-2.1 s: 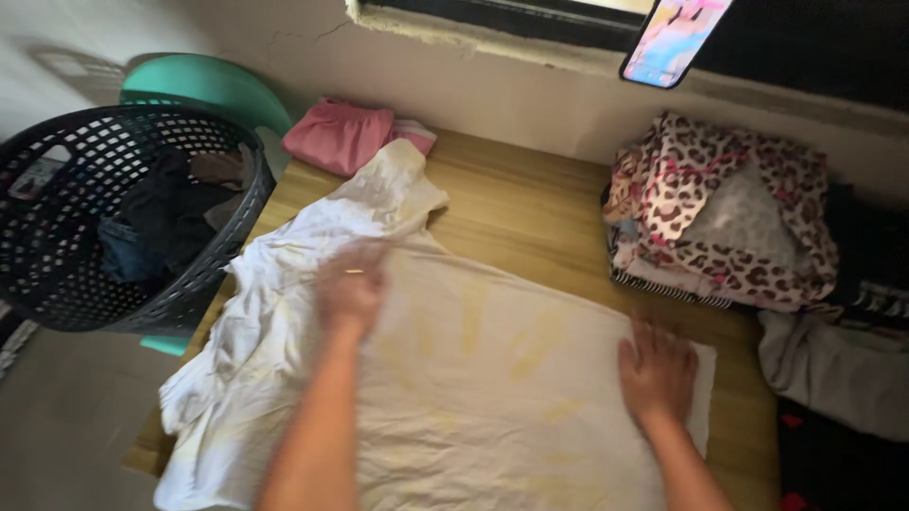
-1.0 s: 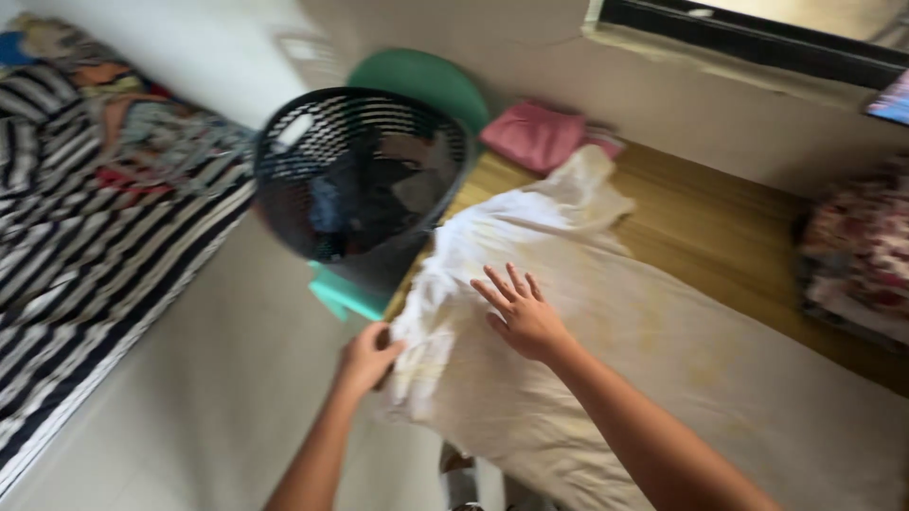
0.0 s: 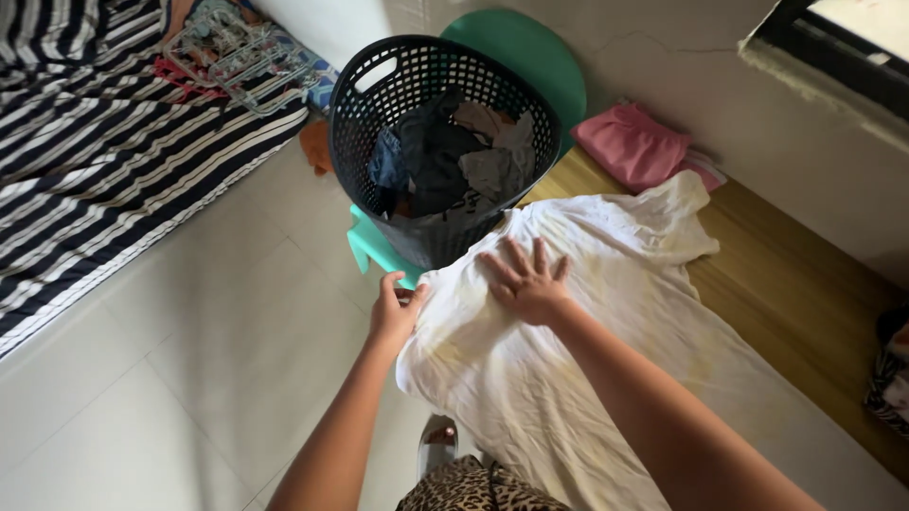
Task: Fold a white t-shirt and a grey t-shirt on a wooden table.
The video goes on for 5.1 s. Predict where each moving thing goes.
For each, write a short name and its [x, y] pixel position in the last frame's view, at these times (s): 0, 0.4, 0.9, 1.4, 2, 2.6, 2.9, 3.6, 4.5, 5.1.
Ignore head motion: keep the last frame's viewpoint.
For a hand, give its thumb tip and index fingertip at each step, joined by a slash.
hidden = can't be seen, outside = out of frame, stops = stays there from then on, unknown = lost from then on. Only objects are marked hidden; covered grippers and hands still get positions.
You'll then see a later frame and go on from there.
white t-shirt with yellow marks: [604, 362] [601, 342] [587, 343] [598, 371] [598, 429] [635, 428] [638, 431] [648, 471] [621, 466] [621, 471]
left hand: [425, 287]/[406, 276] [406, 296]/[398, 280] [393, 312]/[396, 279] [471, 280]/[479, 256] [564, 297]/[579, 270] [641, 261]/[689, 222] [634, 252]/[668, 211] [578, 287]/[593, 287] [540, 375]/[565, 351] [609, 364]/[622, 335]
right hand: [492, 290]/[483, 259] [466, 339]/[447, 302] [507, 262]/[494, 230] [592, 325]/[608, 285] [772, 475]/[810, 454] [832, 488]/[843, 479] [831, 505]/[840, 475] outside outside outside

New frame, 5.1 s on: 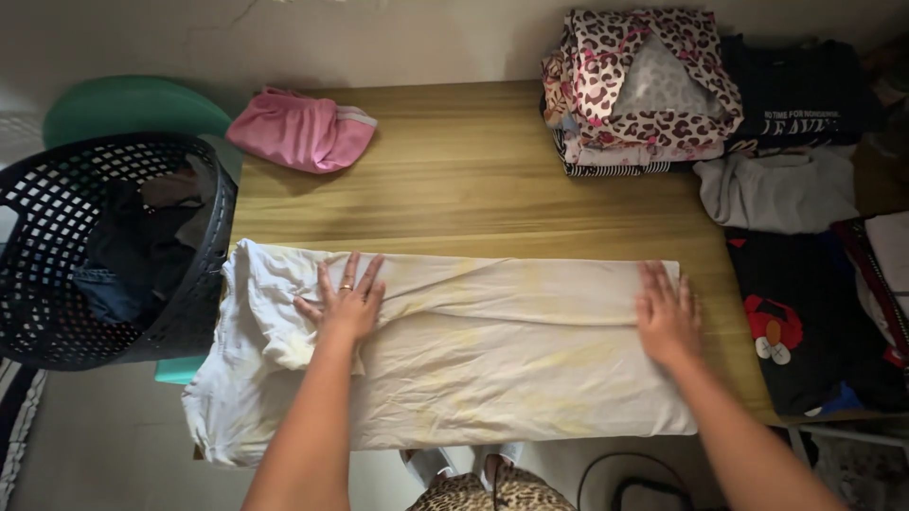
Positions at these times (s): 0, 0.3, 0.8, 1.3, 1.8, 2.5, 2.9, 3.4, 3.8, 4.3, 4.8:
left hand: [383, 288]/[378, 258] [382, 283]/[377, 257] [381, 281]/[376, 256] [380, 278]/[374, 255] [402, 305]/[384, 265] [378, 323]/[388, 307] [375, 333]/[389, 321] [435, 346]/[450, 290] [457, 323]/[486, 297] [462, 307]/[501, 295] [491, 308]/[497, 275]
right hand: [636, 295]/[643, 260] [645, 275]/[662, 275] [668, 264]/[676, 273] [707, 266]/[708, 272] [664, 297]/[685, 297] [696, 316]/[701, 303] [698, 337]/[706, 312] [658, 291]/[682, 285] [680, 311]/[683, 323] [687, 330]/[683, 311] [692, 289]/[698, 289]

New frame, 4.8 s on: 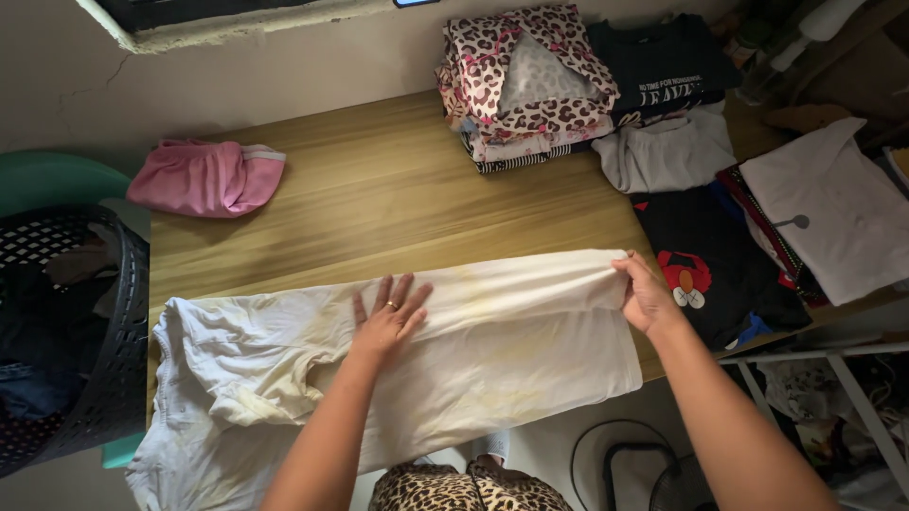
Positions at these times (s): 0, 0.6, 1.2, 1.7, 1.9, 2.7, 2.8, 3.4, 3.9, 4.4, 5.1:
white t-shirt with yellow marks: [395, 369] [395, 368] [385, 375] [395, 366] [398, 361] [393, 369] [400, 367] [392, 368] [395, 356] [396, 360] [406, 350]
left hand: [428, 319]/[429, 285] [400, 311]/[399, 281] [311, 326]/[296, 295] [298, 310]/[288, 282] [295, 307]/[285, 277] [197, 325]/[154, 318] [194, 322]/[155, 317] [169, 325]/[162, 321] [273, 298]/[250, 268] [464, 280]/[472, 253] [466, 314]/[481, 251]
right hand: [612, 262]/[618, 260] [599, 258]/[602, 246] [510, 321]/[503, 300] [524, 291]/[516, 283] [544, 289]/[532, 283] [453, 291]/[446, 256] [444, 294]/[436, 258] [501, 280]/[496, 242] [537, 279]/[543, 248] [615, 242]/[617, 240] [608, 258]/[599, 246]

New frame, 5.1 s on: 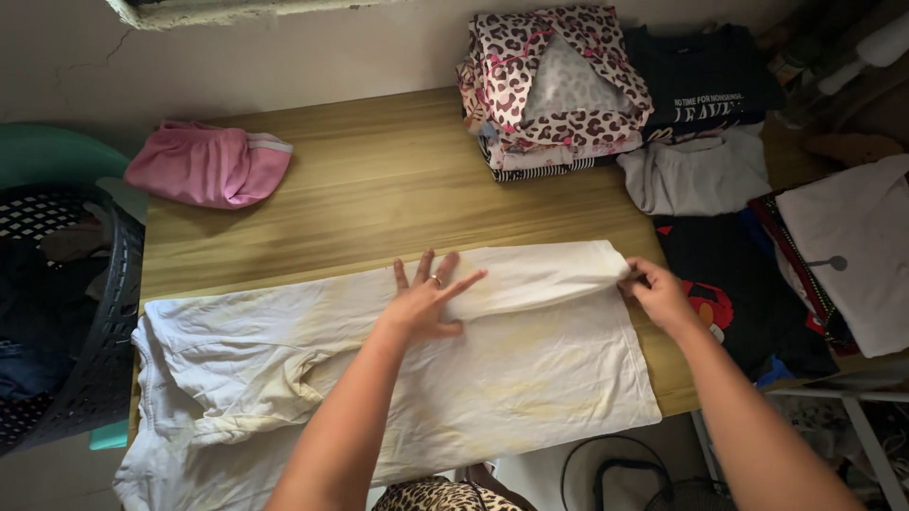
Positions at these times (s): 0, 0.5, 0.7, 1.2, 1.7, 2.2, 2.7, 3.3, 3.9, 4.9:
left hand: [461, 338]/[482, 271] [458, 320]/[508, 306] [461, 323]/[501, 301] [460, 325]/[502, 305] [549, 330]/[563, 276] [535, 258]/[545, 234] [552, 237]/[567, 215] [553, 229]/[564, 210] [570, 207]/[583, 186] [547, 229]/[569, 236]
right hand: [619, 284]/[611, 270] [630, 279]/[624, 273] [615, 263]/[613, 267] [599, 244]/[602, 235] [614, 279]/[603, 259] [603, 289]/[595, 262] [596, 285]/[585, 248] [593, 247]/[596, 231] [600, 239]/[597, 237] [611, 333]/[611, 324]

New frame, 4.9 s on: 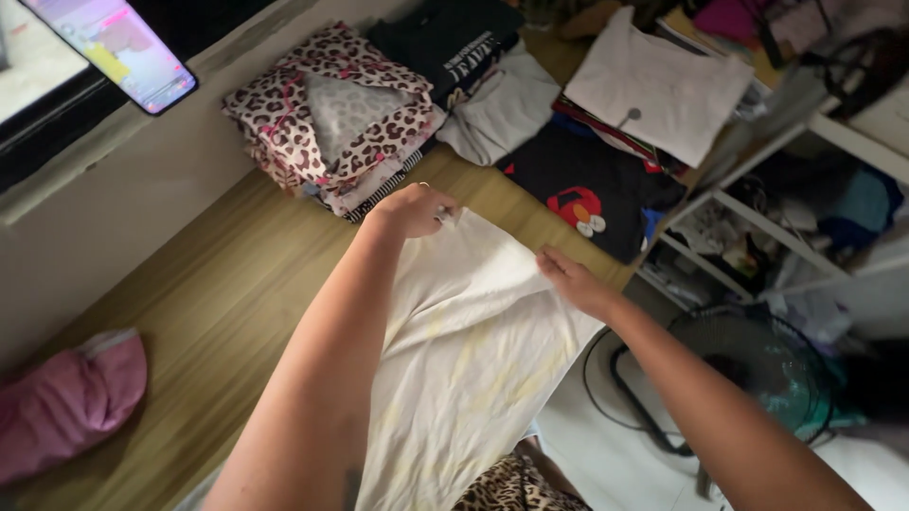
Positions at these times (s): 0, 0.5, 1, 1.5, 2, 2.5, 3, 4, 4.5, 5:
white t-shirt with yellow marks: [398, 426] [389, 433] [405, 417] [417, 413] [424, 422] [442, 422] [428, 413] [394, 441] [403, 438] [393, 400]
left hand: [433, 225]/[454, 217] [448, 197]/[446, 182] [426, 176]/[439, 169] [420, 166]/[433, 158] [416, 165]/[431, 140] [468, 175]/[479, 168] [516, 194]/[506, 172] [390, 355]/[380, 333] [361, 356]/[345, 367] [318, 320]/[303, 330]
right hand: [539, 265]/[535, 257] [524, 297]/[533, 280] [562, 331]/[559, 314] [611, 388]/[633, 385] [645, 369]/[658, 372] [642, 355]/[640, 338] [516, 231]/[533, 199] [535, 215]/[531, 215] [515, 254]/[533, 235] [451, 206]/[457, 179]

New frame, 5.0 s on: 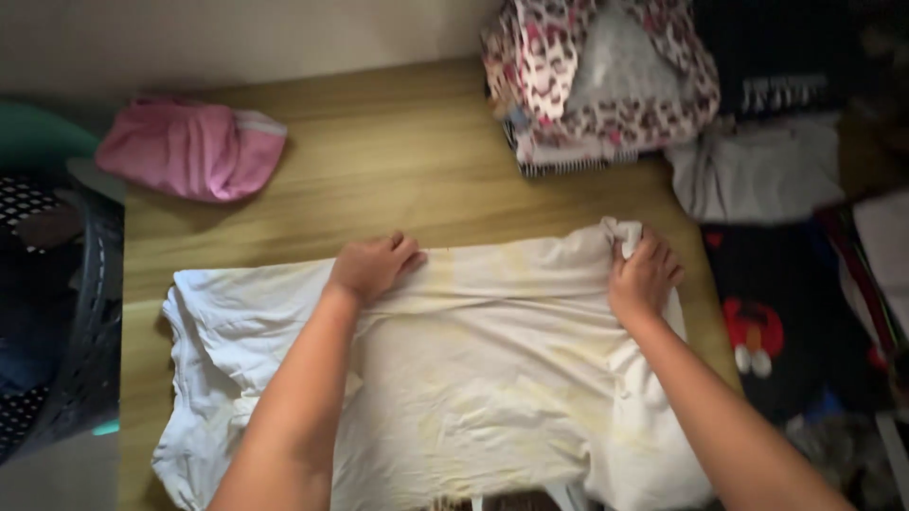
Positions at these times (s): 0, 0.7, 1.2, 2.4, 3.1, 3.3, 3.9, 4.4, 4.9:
white t-shirt with yellow marks: [426, 372] [444, 352] [413, 378] [425, 371] [437, 361] [435, 374] [425, 388] [431, 356] [426, 318]
left hand: [421, 252]/[402, 250] [318, 283]/[295, 263] [285, 337]/[262, 280] outside/[367, 487] outside/[327, 477] outside/[329, 480] outside [208, 459]/[246, 428] [230, 344]/[257, 315]
right hand: [614, 246]/[644, 226] [624, 206]/[641, 210] [641, 218]/[654, 214] [690, 458]/[653, 430] [681, 367]/[697, 351] [711, 381]/[728, 365] [667, 479]/[669, 457] [691, 367]/[665, 342] [636, 309]/[623, 284]

